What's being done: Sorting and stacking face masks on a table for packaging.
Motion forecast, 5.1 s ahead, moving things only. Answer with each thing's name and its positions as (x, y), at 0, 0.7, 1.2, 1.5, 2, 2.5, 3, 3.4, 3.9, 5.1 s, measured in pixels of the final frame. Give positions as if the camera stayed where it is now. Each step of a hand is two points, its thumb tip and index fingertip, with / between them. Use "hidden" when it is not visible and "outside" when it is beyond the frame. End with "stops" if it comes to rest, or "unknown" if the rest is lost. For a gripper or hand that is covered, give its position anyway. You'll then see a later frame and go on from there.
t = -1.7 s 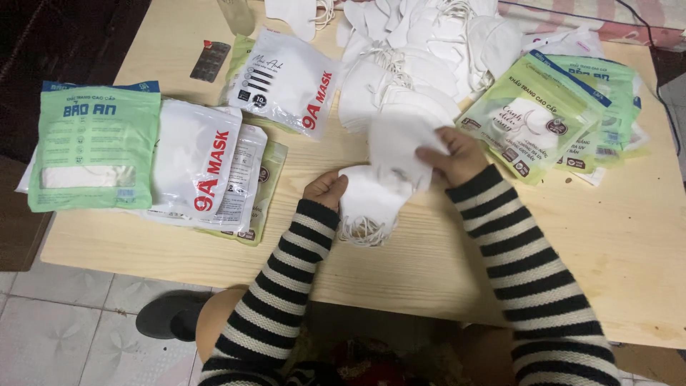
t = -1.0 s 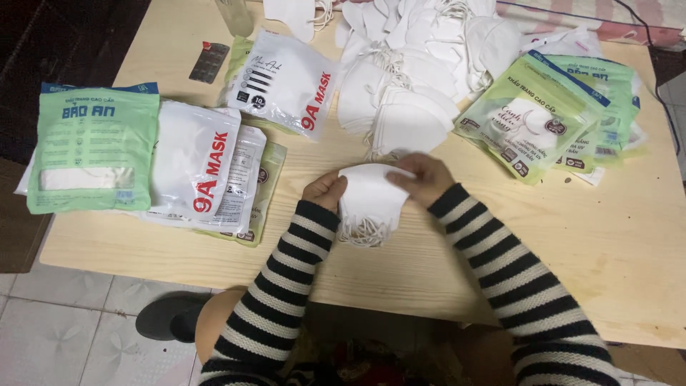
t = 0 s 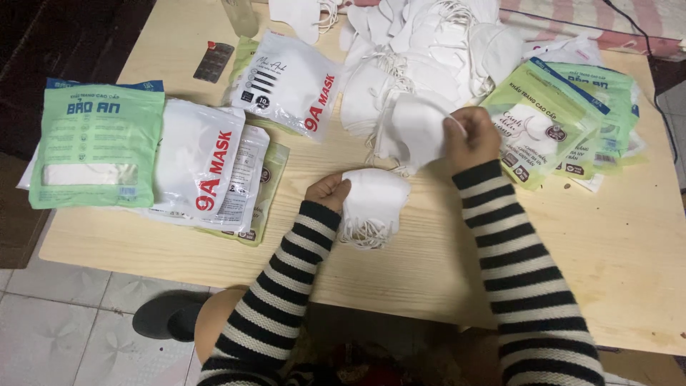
stack of white face masks: (373, 204) (374, 204) (376, 204) (375, 204) (373, 204) (372, 202) (372, 202) (371, 205) (367, 192) (351, 171)
white face mask: (418, 129) (380, 193) hidden hidden hidden hidden hidden hidden hidden hidden
white face mask: hidden (413, 127) (409, 130) (410, 131) (383, 188) hidden hidden hidden hidden hidden
white face mask: hidden hidden hidden hidden (405, 126) (405, 126) (401, 135) (397, 164) (365, 174) hidden
left hand: (349, 178)/(352, 174) (353, 177)/(355, 171) (352, 178)/(356, 173) (351, 178)/(355, 173) (348, 174)/(351, 169) (352, 174)/(355, 171) (349, 187)/(351, 165) (350, 169)/(352, 174) (337, 158)/(335, 149) (324, 151)/(328, 144)
right hand: (444, 116)/(450, 114) (400, 172)/(399, 168) (417, 148)/(436, 120) (432, 125)/(439, 123) (403, 173)/(406, 166) (409, 147)/(413, 144) (419, 133)/(426, 127) (411, 153)/(415, 147) (390, 167)/(404, 150) (416, 131)/(433, 106)

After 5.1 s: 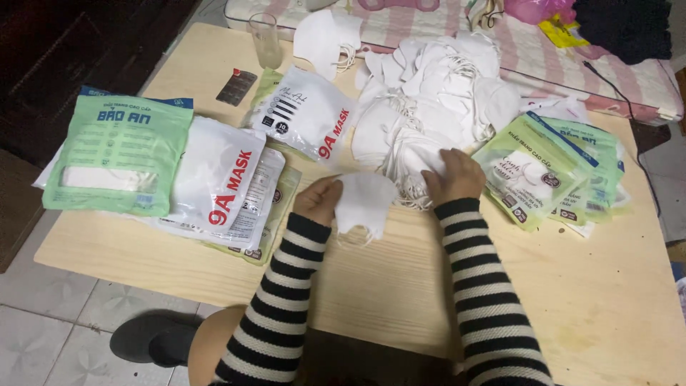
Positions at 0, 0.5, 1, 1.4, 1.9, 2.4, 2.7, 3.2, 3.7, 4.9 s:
stack of white face masks: (363, 204) (376, 212) (383, 219) (386, 220) (381, 221) (370, 213) (370, 208) (369, 207) (375, 219) (371, 220)
white face mask: (423, 159) (442, 180) (389, 215) hidden hidden hidden hidden hidden hidden hidden
white face mask: hidden hidden hidden (429, 159) (431, 167) (414, 178) (376, 195) (373, 199) hidden hidden
left hand: (340, 182)/(343, 177) (354, 191)/(360, 188) (362, 194)/(367, 186) (364, 195)/(369, 189) (365, 198)/(370, 192) (352, 192)/(357, 187) (341, 185)/(346, 179) (346, 187)/(347, 181) (360, 195)/(362, 189) (354, 197)/(358, 191)
right hand: (424, 171)/(441, 150) (455, 174)/(459, 175) (388, 204)/(395, 207) (411, 188)/(411, 188) (430, 189)/(461, 163) (428, 185)/(443, 158) (397, 194)/(394, 179) (380, 205)/(378, 188) (431, 189)/(468, 160) (447, 180)/(451, 174)

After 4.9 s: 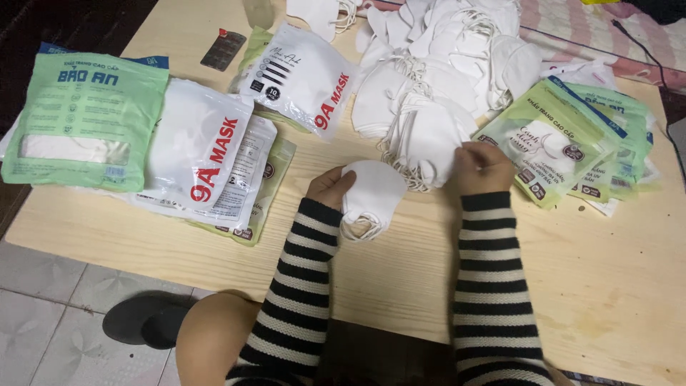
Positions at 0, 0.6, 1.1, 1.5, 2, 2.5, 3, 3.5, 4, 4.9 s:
white face mask: (436, 142) (371, 185) (369, 188) hidden hidden hidden hidden hidden hidden hidden
white face mask: hidden hidden (431, 136) (431, 136) (435, 143) (444, 156) (380, 188) (369, 192) hidden hidden
white face mask: hidden hidden hidden hidden hidden hidden hidden (434, 140) (432, 144) (401, 171)
right hand: (455, 152)/(460, 145) (399, 187)/(401, 182) (396, 189)/(396, 183) (435, 158)/(438, 146) (443, 161)/(443, 154) (472, 159)/(479, 152) (406, 187)/(406, 179) (392, 189)/(390, 185) (437, 163)/(467, 139) (432, 162)/(442, 140)

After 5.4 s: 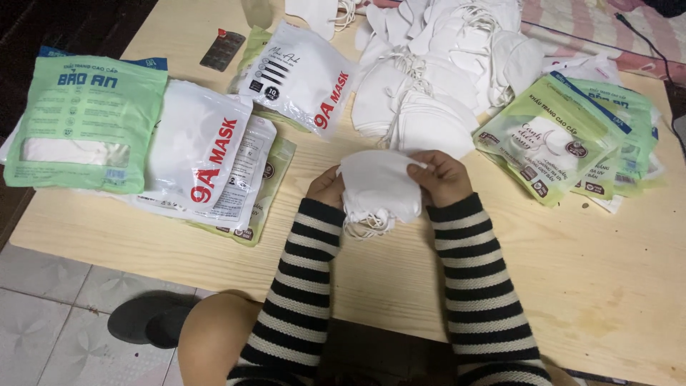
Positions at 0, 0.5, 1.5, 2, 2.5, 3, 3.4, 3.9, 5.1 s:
stack of white face masks: (375, 195) (377, 195) (384, 196) (384, 197) (376, 200) (383, 196) (373, 197) (380, 194) (262, 174)
white face mask: hidden hidden (430, 132) (432, 139) (444, 146) (391, 182) (424, 162) (385, 181) hidden
white face mask: hidden hidden hidden hidden hidden hidden hidden (434, 128) (284, 82)
left hand: (348, 165)/(352, 161) (349, 165)/(351, 160) (363, 175)/(363, 159) (360, 179)/(365, 152) (355, 179)/(362, 169) (356, 164)/(358, 165) (351, 165)/(356, 165) (357, 170)/(358, 167) (224, 164)/(231, 156)
right hand: (407, 165)/(411, 158) (419, 161)/(423, 157) (446, 150)/(457, 144) (449, 157)/(468, 141) (480, 138)/(488, 132) (423, 165)/(426, 160) (460, 149)/(462, 144) (426, 157)/(423, 155) (315, 59)/(315, 47)

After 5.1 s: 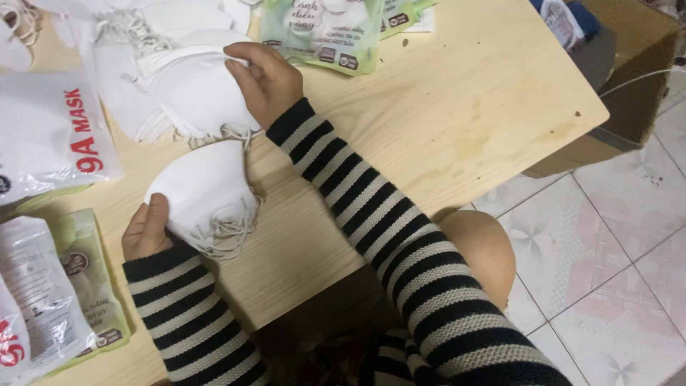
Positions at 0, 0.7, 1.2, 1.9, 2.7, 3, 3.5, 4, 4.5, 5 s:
stack of white face masks: (206, 196) (193, 211) (301, 189) (342, 192) (337, 198) (340, 194) (342, 200) (335, 194) (339, 192) (341, 190)
white face mask: (204, 94) (172, 189) (302, 174) (343, 177) (358, 167) (342, 180) hidden hidden hidden hidden
white face mask: hidden hidden hidden hidden hidden (380, 113) (383, 123) (409, 115) (346, 172) (341, 177)
left hand: (157, 196)/(168, 185) (214, 190)/(219, 183) (244, 179)/(249, 173) (308, 171)/(316, 169) (299, 168)/(310, 172) (315, 176)/(315, 171) (313, 183)/(312, 178) (302, 176)/(303, 165) (297, 172)/(301, 161) (301, 174)/(305, 168)
right hand: (230, 62)/(228, 50) (183, 137)/(183, 128) (330, 139)/(332, 135) (379, 150)/(380, 148) (394, 139)/(394, 134) (381, 143)/(384, 141) (402, 141)/(423, 113) (456, 112)/(464, 107) (379, 154)/(380, 140) (372, 156)/(372, 146)

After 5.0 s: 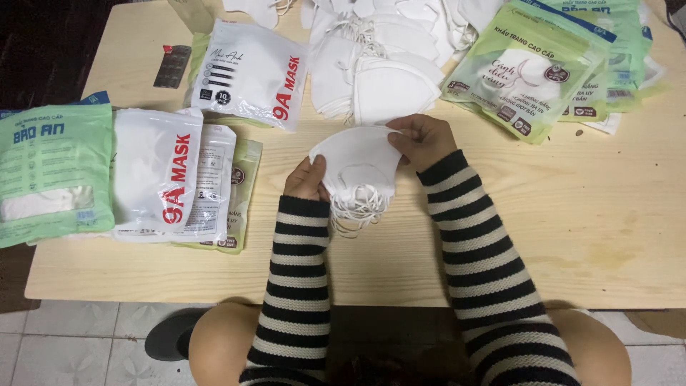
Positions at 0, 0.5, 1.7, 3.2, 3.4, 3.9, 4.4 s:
white face mask: (359, 159) (374, 147) hidden hidden hidden hidden hidden
white face mask: (393, 91) (393, 91) (384, 105) (361, 152) hidden hidden hidden
white face mask: hidden hidden hidden (396, 93) (393, 105) (394, 126) (361, 152)
left hand: (319, 158)/(323, 152) (318, 156)/(321, 149) (332, 162)/(329, 150) (324, 157)/(323, 147) (312, 155)/(314, 143) (315, 153)/(320, 140) (312, 152)/(317, 135)
right hand: (389, 136)/(389, 126) (405, 127)/(407, 113) (415, 112)/(425, 106) (411, 126)/(433, 89) (417, 115)/(422, 109) (421, 100)/(428, 95) (385, 131)/(388, 127)

